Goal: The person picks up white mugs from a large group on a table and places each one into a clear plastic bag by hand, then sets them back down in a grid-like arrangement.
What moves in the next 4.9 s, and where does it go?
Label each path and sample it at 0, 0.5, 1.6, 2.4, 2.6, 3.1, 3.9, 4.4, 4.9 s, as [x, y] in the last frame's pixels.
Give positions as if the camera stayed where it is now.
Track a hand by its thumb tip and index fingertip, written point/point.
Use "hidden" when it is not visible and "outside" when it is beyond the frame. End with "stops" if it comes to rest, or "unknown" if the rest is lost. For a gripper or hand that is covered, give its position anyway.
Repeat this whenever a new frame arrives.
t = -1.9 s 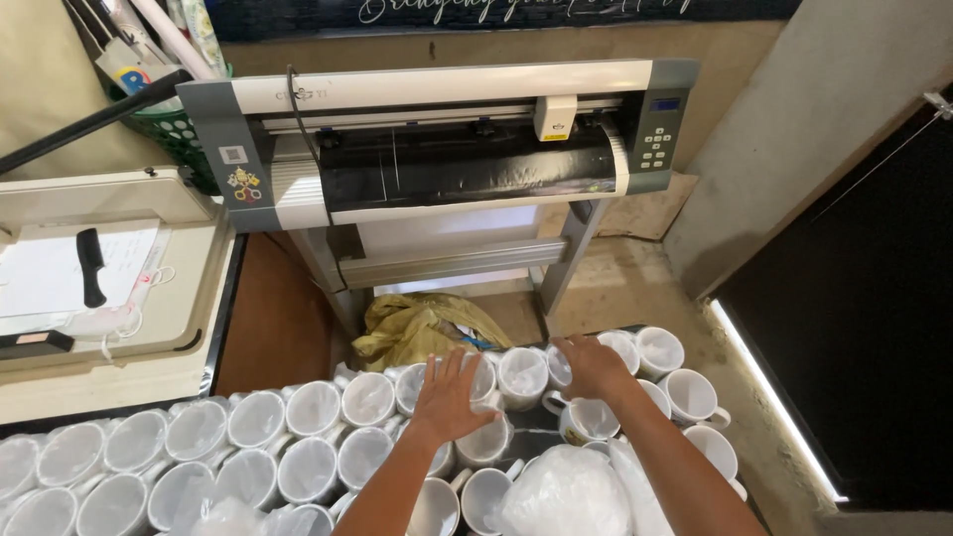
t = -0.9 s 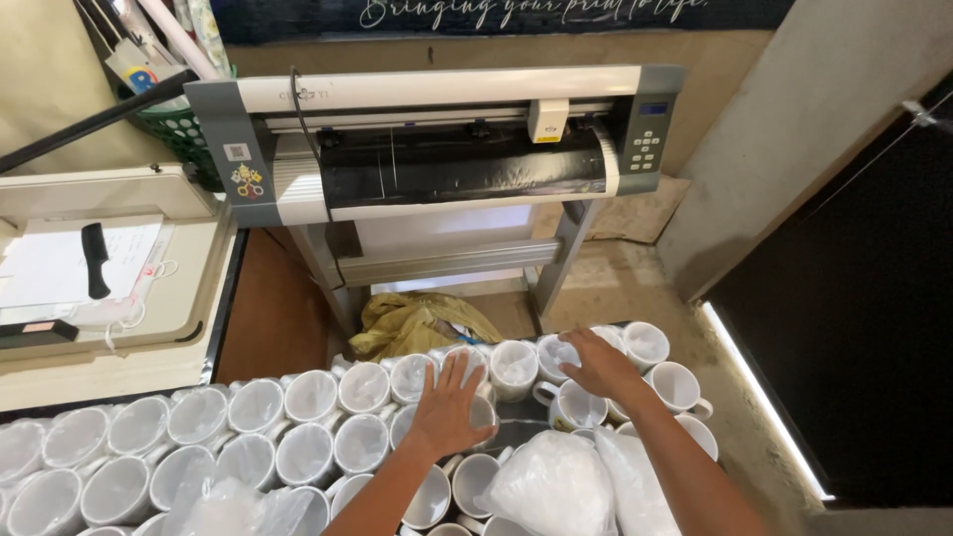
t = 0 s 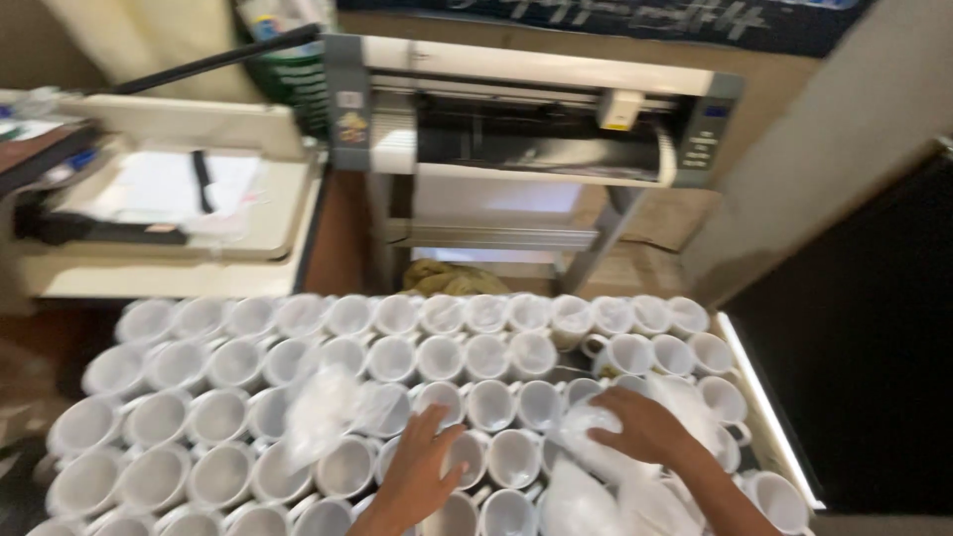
small bunch of clear plastic bags: [328, 409] [342, 392] [343, 446] [357, 439] [326, 425] [344, 408] [322, 432] stops
clear plastic bag: hidden hidden hidden hidden [405, 402] [421, 435] [431, 432] [522, 455] [586, 462]
left hand: [462, 466]/[458, 427] [325, 400]/[286, 370] [303, 420]/[329, 403] [315, 412]/[328, 403] [328, 415]/[335, 405] [349, 426]/[343, 416] [393, 403]/[404, 412] [467, 446]/[469, 457] [576, 375]/[580, 382]
right hand: [592, 435]/[590, 401] [446, 406]/[454, 397] [372, 414]/[366, 405] [373, 426]/[380, 391] [417, 404]/[421, 375] [438, 448]/[435, 421] [474, 449]/[483, 402] [575, 420]/[570, 417] [628, 386]/[607, 360]

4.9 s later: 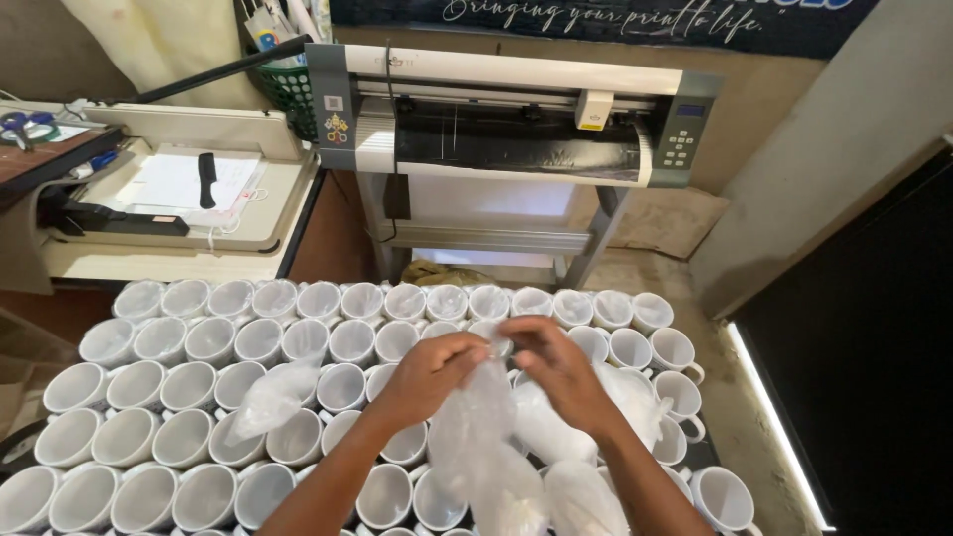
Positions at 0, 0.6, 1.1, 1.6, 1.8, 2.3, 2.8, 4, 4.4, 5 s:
white mug with yellow print: [588, 347] [588, 347] [588, 347] [576, 343] [575, 342] [594, 310] [555, 371] [590, 347] [568, 340] [519, 374]
clear plastic bag: [476, 424] [502, 314] [493, 354] [499, 369] [499, 366] [511, 366] [513, 339] [597, 366] [573, 355] [541, 374]
left hand: [476, 344]/[485, 353] [502, 390]/[483, 383] [442, 351]/[453, 311] [455, 361]/[462, 323] [457, 361]/[463, 319] [469, 359]/[474, 314] [530, 384]/[548, 329] [573, 345]/[572, 300] [528, 312]/[523, 263] [492, 344]/[525, 343]
right hand: [518, 353]/[507, 331] [515, 370]/[534, 286] [520, 355]/[512, 345] [547, 352]/[557, 355] [552, 349]/[554, 353] [583, 326]/[589, 332] [542, 393]/[537, 384] unknown

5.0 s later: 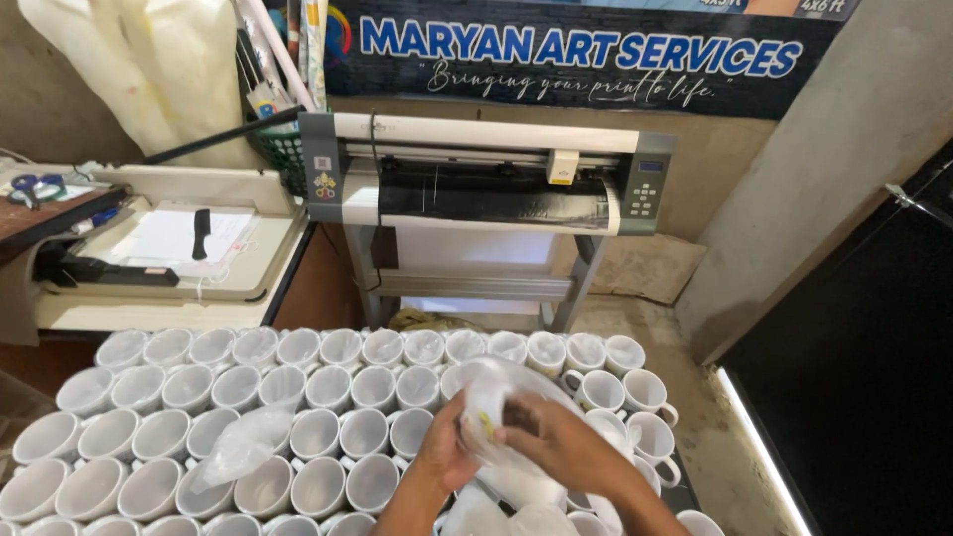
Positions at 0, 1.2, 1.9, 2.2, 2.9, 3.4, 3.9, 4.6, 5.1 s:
white mug with yellow print: [488, 417] [486, 417] [518, 400] [481, 416] [481, 423] [484, 428] [491, 416] [481, 420] [485, 424]
clear plastic bag: [511, 417] [519, 427] [559, 421] [517, 395] [493, 394] [520, 413] [536, 427] [501, 404] [484, 406]
left hand: [466, 388]/[499, 387] [468, 399]/[489, 390] [497, 393]/[502, 372] [451, 381]/[494, 382] [439, 404]/[483, 392] [454, 406]/[496, 404] [450, 409]/[499, 402] [441, 397]/[486, 388] [460, 404]/[496, 393]
right hand: [496, 438]/[496, 431] [514, 492]/[517, 476] [527, 435]/[530, 437] [517, 426]/[504, 399] [521, 479]/[508, 407] [541, 422]/[539, 412] [495, 506]/[495, 490] [555, 404]/[556, 350] [509, 416]/[517, 399]

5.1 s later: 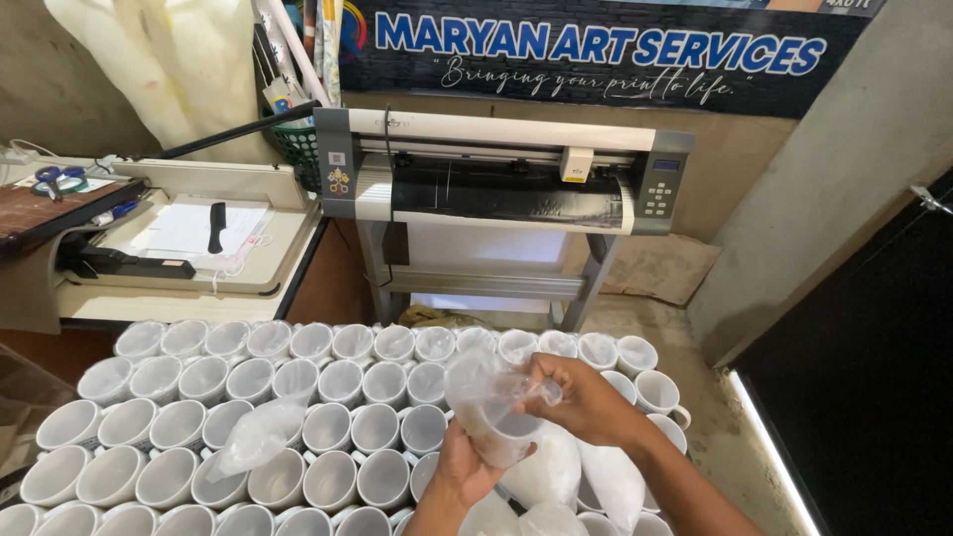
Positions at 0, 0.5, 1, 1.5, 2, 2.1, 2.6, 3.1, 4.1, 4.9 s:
white mug with yellow print: [497, 420] [500, 429] [513, 442] [505, 432] [519, 444] [522, 446] [527, 440] [513, 433] [447, 458] [532, 364]
clear plastic bag: [497, 402] [509, 410] [506, 425] [513, 408] [515, 427] [519, 430] [527, 436] [510, 430] [444, 452] [532, 364]
left hand: [473, 400]/[508, 390] [460, 405]/[499, 398] [480, 418]/[520, 410] [478, 411]/[516, 400] [490, 410]/[538, 413] [487, 405]/[538, 413] [485, 406]/[539, 406] [478, 406]/[520, 406] [408, 432]/[446, 425] [491, 393]/[486, 368]
right hand: [522, 412]/[531, 396] [564, 458]/[547, 335] [529, 399]/[521, 388] [581, 402]/[591, 312] [527, 415]/[516, 395] [521, 410]/[512, 395] [505, 426]/[531, 416] [503, 498]/[512, 445] [463, 510]/[459, 458] [533, 381]/[541, 331]

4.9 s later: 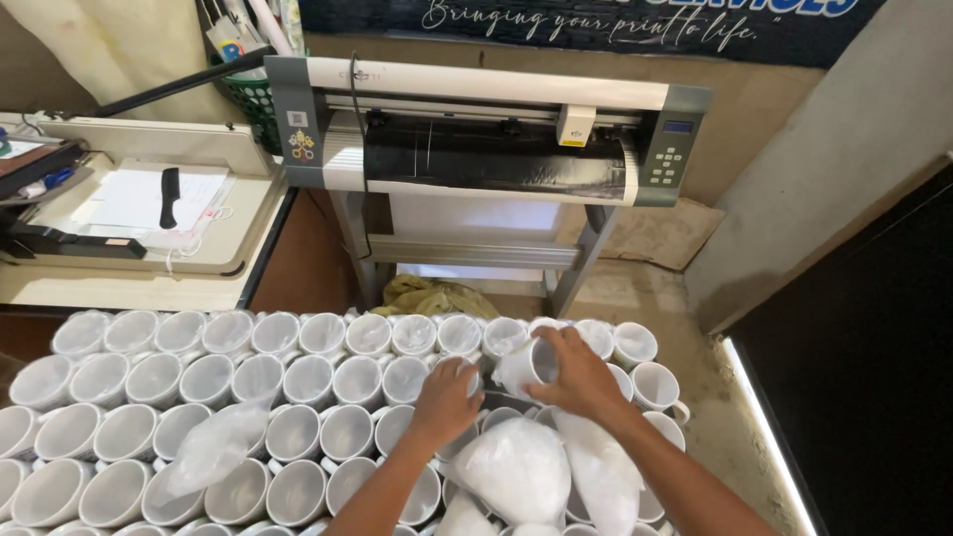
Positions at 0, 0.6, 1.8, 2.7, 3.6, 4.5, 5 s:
white mug with yellow print: [526, 368] [501, 379] stops
clear plastic bag: [526, 368] [501, 379] stops
left hand: [479, 396]/[474, 367] [474, 409]/[474, 373] [475, 410]/[470, 382] [492, 403]/[488, 403] [487, 375]/[503, 346] [492, 362]/[501, 357] [493, 364]/[505, 353]
right hand: [527, 392]/[537, 332] [496, 399]/[500, 352] [492, 397]/[497, 397] [551, 363]/[545, 355] [550, 360]/[547, 361] [557, 353]/[554, 342] [586, 353]/[578, 352]

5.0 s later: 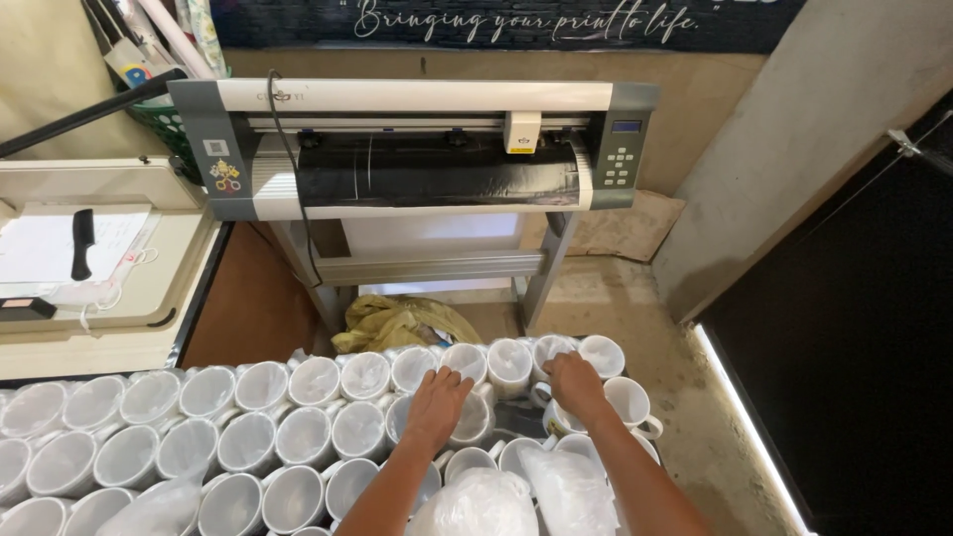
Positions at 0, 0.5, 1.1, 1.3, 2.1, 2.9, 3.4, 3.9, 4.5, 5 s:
small bunch of clear plastic bags: [156, 511] [156, 511] [156, 511] [156, 511] [151, 504] outside outside outside [192, 471] [174, 480]
clear plastic bag: hidden hidden hidden hidden hidden hidden outside [216, 529] [255, 525] outside
left hand: [455, 398]/[468, 384] [454, 433]/[460, 408] [464, 535]/[461, 490] [379, 523]/[374, 495] [102, 522]/[102, 504] outside/[164, 531] outside outside/[95, 527] [157, 500]/[165, 487] [160, 504]/[150, 481]
right hand: [554, 374]/[546, 373] [567, 418]/[565, 401] [551, 513]/[557, 474] [549, 494]/[554, 458] outside/[201, 515] outside/[146, 511] [219, 518]/[214, 505] [253, 493]/[267, 479] [282, 524]/[298, 491] outside

